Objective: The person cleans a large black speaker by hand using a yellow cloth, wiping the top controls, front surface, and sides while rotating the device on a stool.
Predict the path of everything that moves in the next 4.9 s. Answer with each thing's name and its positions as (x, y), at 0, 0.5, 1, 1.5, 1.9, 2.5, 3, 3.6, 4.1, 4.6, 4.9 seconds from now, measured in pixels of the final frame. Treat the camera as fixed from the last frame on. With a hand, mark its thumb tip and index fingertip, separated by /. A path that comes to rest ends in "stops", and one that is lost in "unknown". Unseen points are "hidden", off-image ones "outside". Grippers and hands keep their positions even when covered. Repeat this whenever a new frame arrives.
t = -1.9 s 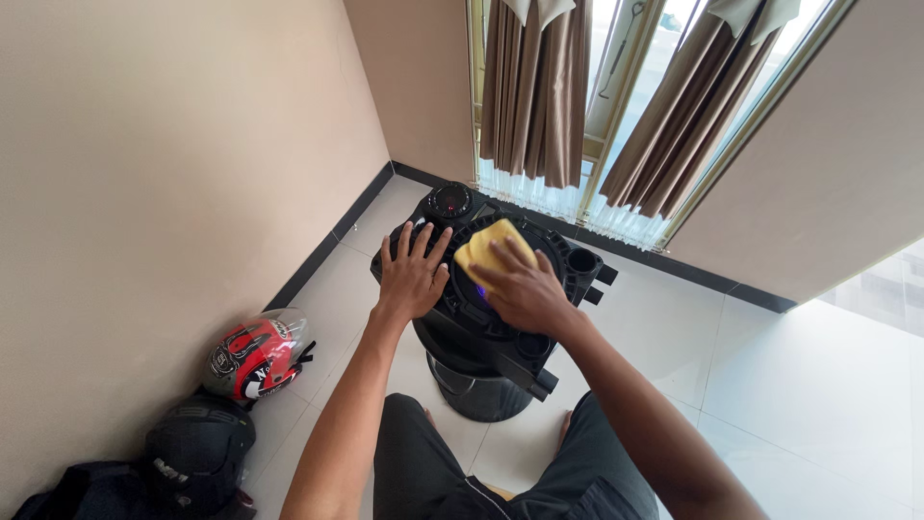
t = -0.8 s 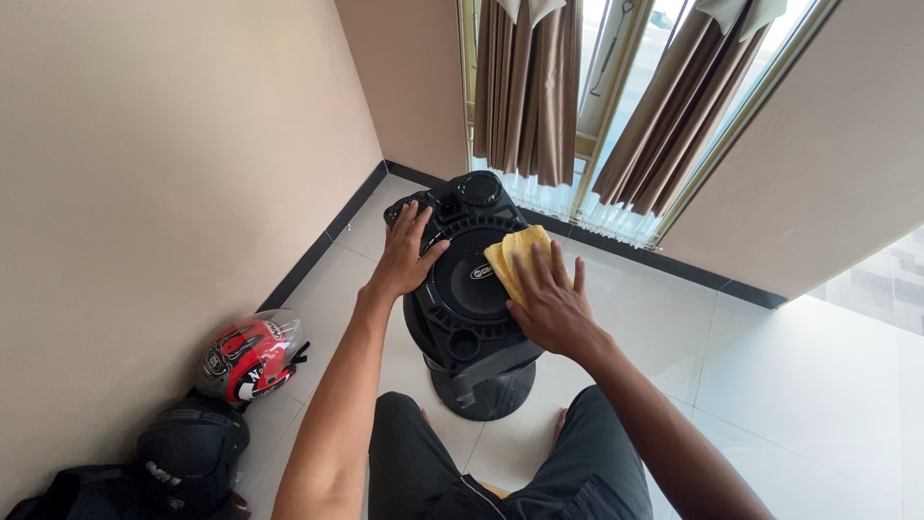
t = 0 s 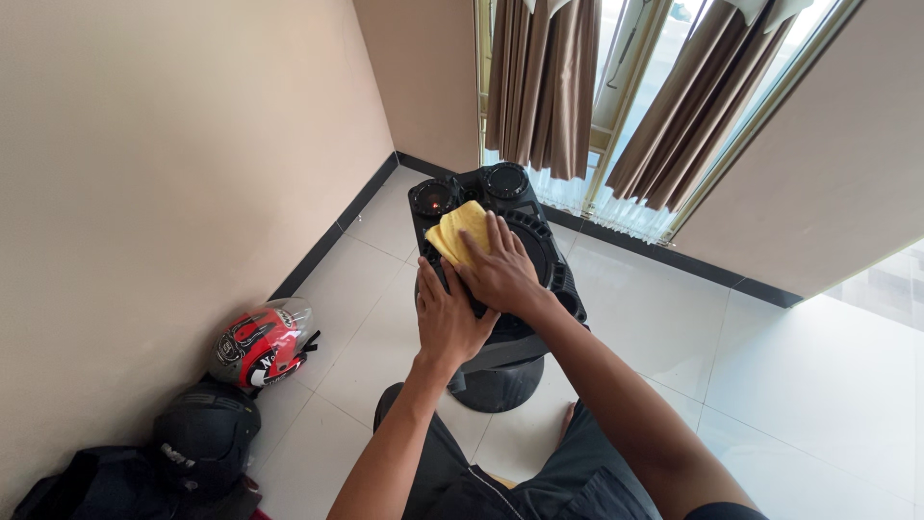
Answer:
yellow cloth: (462, 237) (509, 238) (510, 248) (546, 227) (556, 226) (559, 233) (539, 236) (539, 243) (538, 247) (511, 233) (514, 231)
left hand: (504, 307)/(440, 257) (484, 305)/(440, 251) (487, 304)/(439, 254) (488, 304)/(440, 255) (488, 304)/(442, 256) (489, 292)/(458, 244) (491, 291)/(458, 245) (491, 292)/(458, 246) (491, 294)/(458, 247) (506, 300)/(471, 256) (508, 303)/(477, 259)
right hand: (458, 266)/(465, 229) (498, 260)/(509, 227) (496, 287)/(502, 237) (544, 253)/(524, 213) (549, 252)/(540, 208) (557, 262)/(534, 213) (501, 249)/(521, 208) (503, 256)/(522, 217) (493, 259)/(515, 216) (456, 231)/(473, 202) (474, 235)/(494, 201)

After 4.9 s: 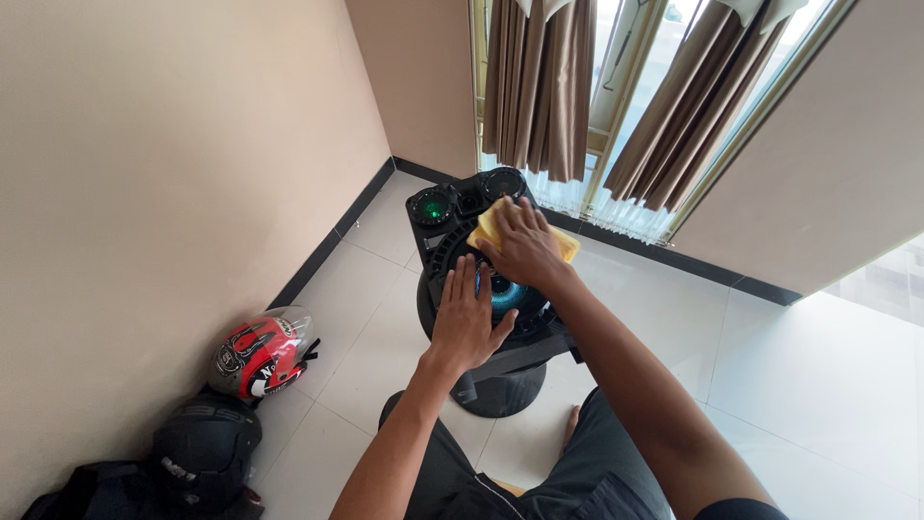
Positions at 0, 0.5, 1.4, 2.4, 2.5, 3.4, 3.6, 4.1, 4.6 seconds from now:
yellow cloth: (520, 235) (481, 247) (473, 252) (488, 250) (488, 246) (522, 271) (523, 290) (548, 282) (552, 298)
left hand: (516, 309)/(483, 264) (525, 338)/(522, 309) (523, 342)/(518, 320) (521, 342)/(521, 314) (521, 342)/(520, 315) (491, 342)/(499, 310) (489, 341)/(492, 305) (516, 349)/(512, 299) (529, 333)/(521, 289)
right hand: (480, 240)/(499, 204) (438, 275)/(442, 229) (420, 282)/(436, 235) (447, 263)/(457, 222) (443, 256)/(458, 219) (493, 277)/(497, 238) (490, 312)/(485, 267) (515, 279)/(526, 240) (515, 315)/(509, 285)

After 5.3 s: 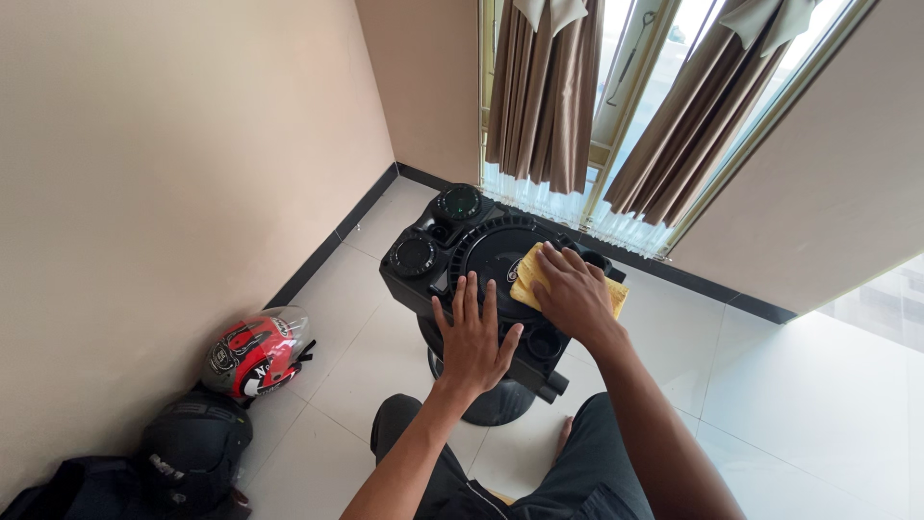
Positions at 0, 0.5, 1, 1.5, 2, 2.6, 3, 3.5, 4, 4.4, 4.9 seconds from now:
yellow cloth: (563, 283) (542, 274) (495, 279) (536, 259) (521, 269) (496, 252) (529, 274) (547, 241) (506, 278) (543, 264) (495, 266)
left hand: (518, 325)/(489, 282) (444, 288)/(420, 254) (460, 306)/(432, 275) (472, 321)/(445, 296) (498, 334)/(469, 308) (496, 331)/(468, 306) (471, 293)/(433, 260) (476, 295)/(434, 257) stops
right hand: (536, 284)/(541, 251) (525, 265)/(546, 232) (492, 279)/(508, 240) (528, 252)/(552, 218) (495, 279)/(536, 232) (472, 258)/(507, 211) (507, 289)/(539, 236) (518, 241)/(546, 205) (487, 296)/(498, 244) (519, 263)/(541, 226) (472, 277)/(490, 233)

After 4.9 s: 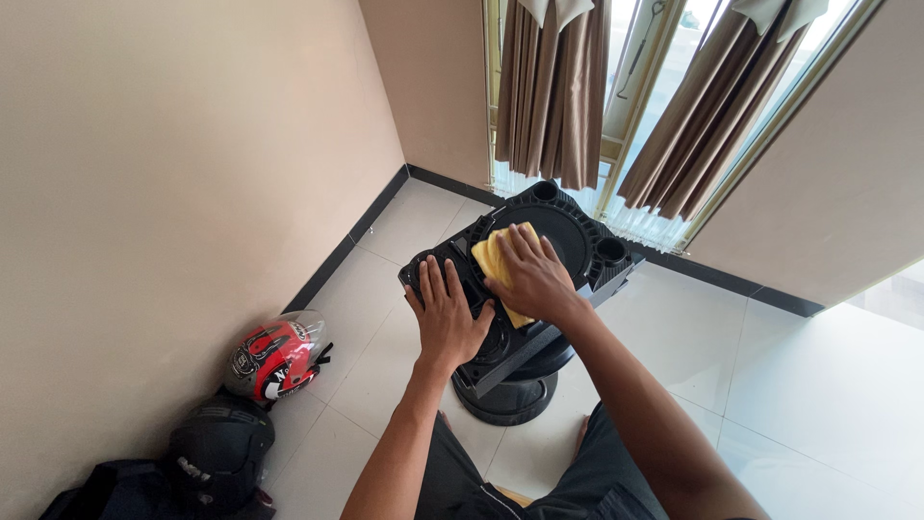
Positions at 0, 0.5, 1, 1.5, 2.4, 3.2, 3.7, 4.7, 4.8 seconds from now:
yellow cloth: (508, 269) (573, 268) (529, 233) (580, 266) (554, 273) (512, 258) (576, 256) (578, 275) (579, 264)
right hand: (485, 280)/(502, 234) (547, 267)/(571, 226) (502, 238)/(523, 195) (551, 267)/(575, 225) (527, 279)/(547, 235) (493, 269)/(505, 224) (555, 261)/(575, 218) (556, 284)/(572, 239) (556, 269)/(576, 226)

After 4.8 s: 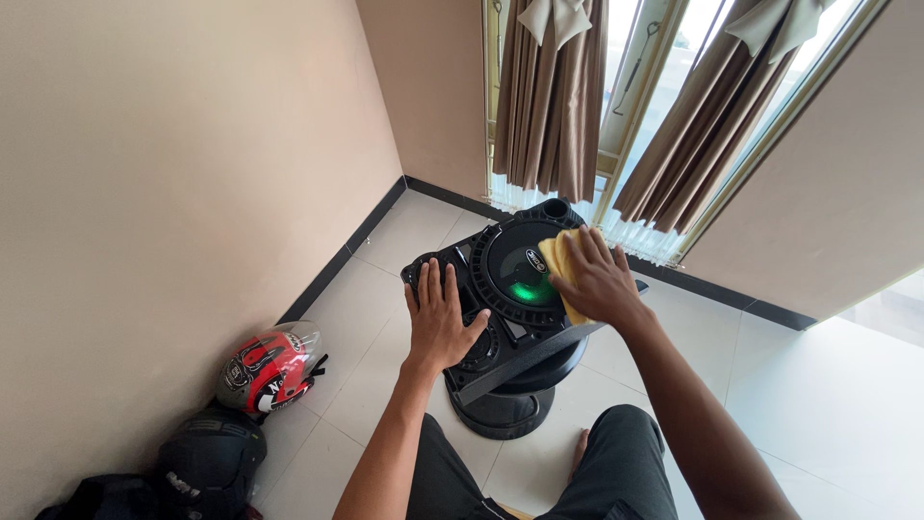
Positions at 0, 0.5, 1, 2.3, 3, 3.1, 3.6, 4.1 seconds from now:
yellow cloth: (573, 272) (507, 264) (563, 292) (579, 284) (503, 255) (504, 275) (581, 269) (513, 255)
right hand: (551, 277)/(570, 234) (483, 275)/(498, 228) (542, 303)/(558, 256) (547, 283)/(582, 244) (479, 265)/(494, 220) (484, 286)/(493, 239) (555, 271)/(578, 231) (490, 264)/(506, 219)

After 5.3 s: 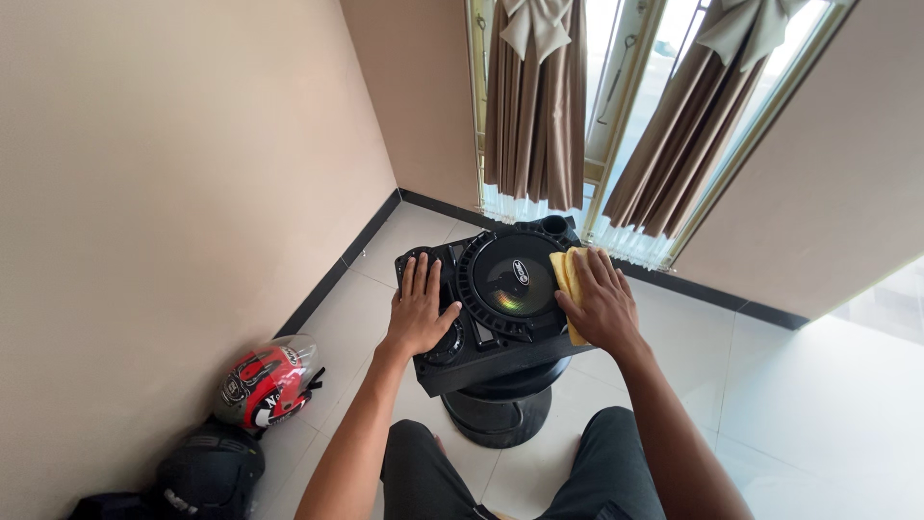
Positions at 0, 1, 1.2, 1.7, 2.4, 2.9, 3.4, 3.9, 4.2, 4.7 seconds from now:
large black speaker: (505, 300) (502, 296) (499, 297) (504, 299) (492, 295) (503, 302) (499, 302) (512, 317) (514, 328) (515, 350)
yellow cloth: (582, 292) (584, 283) (584, 275) (602, 294) (597, 259) (555, 291) (581, 304) (600, 292) (603, 285) (605, 285)
left hand: (459, 305)/(434, 260) (468, 309)/(435, 266) (471, 311)/(434, 268) (469, 309)/(438, 267) (464, 375)/(408, 317) (446, 363)/(404, 311) (440, 351)/(403, 309) (432, 325)/(415, 299) (427, 325)/(413, 304) (407, 337)/(410, 331)
right hand: (559, 292)/(580, 251) (559, 285)/(585, 245) (562, 279)/(582, 243) (571, 301)/(614, 272) (573, 267)/(602, 232) (570, 294)/(598, 259) (593, 309)/(598, 307) (616, 302)/(624, 330) (620, 295)/(627, 325) (621, 294)/(627, 325)

